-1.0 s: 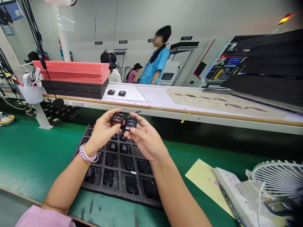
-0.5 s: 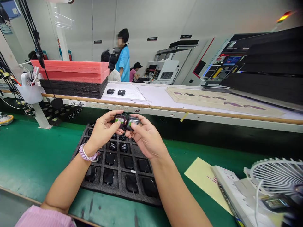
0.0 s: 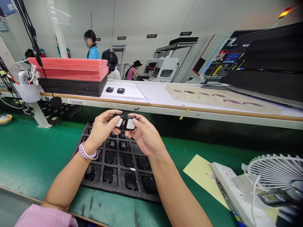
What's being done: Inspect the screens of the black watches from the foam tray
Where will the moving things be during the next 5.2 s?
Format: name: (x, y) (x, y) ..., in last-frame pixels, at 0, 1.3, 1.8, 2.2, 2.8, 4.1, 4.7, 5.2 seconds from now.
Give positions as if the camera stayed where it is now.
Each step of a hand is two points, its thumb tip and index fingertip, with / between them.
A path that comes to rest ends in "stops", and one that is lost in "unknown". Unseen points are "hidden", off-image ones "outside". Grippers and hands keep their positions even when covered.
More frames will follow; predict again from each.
left hand: (123, 117)/(122, 112) (119, 115)/(120, 111) (121, 121)/(121, 111) (122, 121)/(121, 111) (122, 120)/(121, 112) (120, 124)/(121, 107) (120, 125)/(121, 108) (119, 120)/(120, 108)
right hand: (131, 120)/(129, 116) (132, 119)/(128, 116) (129, 124)/(129, 115) (128, 123)/(128, 115) (131, 120)/(129, 115) (128, 126)/(130, 112) (128, 127)/(130, 112) (130, 122)/(132, 115)

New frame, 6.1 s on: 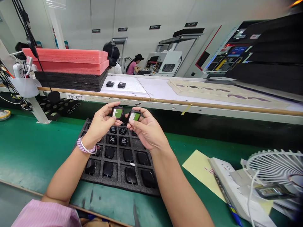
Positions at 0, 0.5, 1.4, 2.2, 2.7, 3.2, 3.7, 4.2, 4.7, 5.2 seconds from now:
black square smartwatch: (117, 113) (118, 115) (118, 115) (115, 115) (141, 139) (138, 142) (138, 142) (138, 142) hidden hidden
black square smartwatch: (134, 117) (135, 118) (136, 118) (132, 118) (158, 137) (151, 143) (151, 143) (151, 143) hidden hidden
black square smartwatch: hidden hidden hidden hidden (82, 148) (83, 148) (84, 148) (92, 126) (110, 114) (109, 116)
black square smartwatch: (98, 151) (98, 151) (98, 151) (98, 151) (98, 151) (98, 151) (94, 150) (103, 135) (125, 114) (124, 118)
left hand: (118, 117)/(120, 103) (119, 113)/(120, 105) (119, 113)/(120, 105) (123, 121)/(120, 109) (140, 144)/(140, 134) (124, 136)/(124, 131) (86, 150)/(82, 146) (94, 130)/(95, 124) (118, 118)/(117, 110) (115, 122)/(112, 111)
right hand: (129, 121)/(134, 109) (131, 115)/(133, 111) (131, 114)/(134, 112) (136, 116)/(131, 111) (151, 141)/(151, 130) (155, 146)/(153, 133) (95, 151)/(98, 149) (104, 134)/(106, 132) (129, 118)/(125, 111) (130, 119)/(123, 111)

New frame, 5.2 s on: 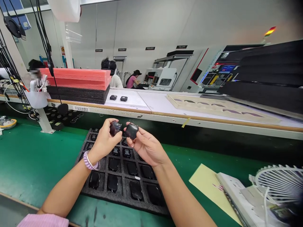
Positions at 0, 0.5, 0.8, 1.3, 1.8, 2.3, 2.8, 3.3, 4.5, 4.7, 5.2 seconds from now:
black square smartwatch: (115, 128) (116, 128) (117, 129) (118, 129) (118, 129) (118, 129) (118, 129) (117, 129) (123, 130) stops

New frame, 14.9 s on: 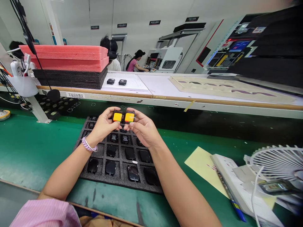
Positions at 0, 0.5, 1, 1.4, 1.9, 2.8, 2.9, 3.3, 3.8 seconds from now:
left hand: (121, 124)/(120, 110) (121, 124)/(119, 110) (121, 124)/(120, 110) (121, 124)/(119, 110) (121, 122)/(120, 110) (120, 116)/(121, 112) (120, 119)/(122, 112) stops
right hand: (128, 124)/(127, 109) (128, 124)/(127, 109) (128, 124)/(127, 110) (128, 123)/(126, 110) (127, 122)/(126, 110) (132, 115)/(128, 111) (130, 116)/(129, 111) (129, 118)/(129, 112) (130, 120)/(129, 110)

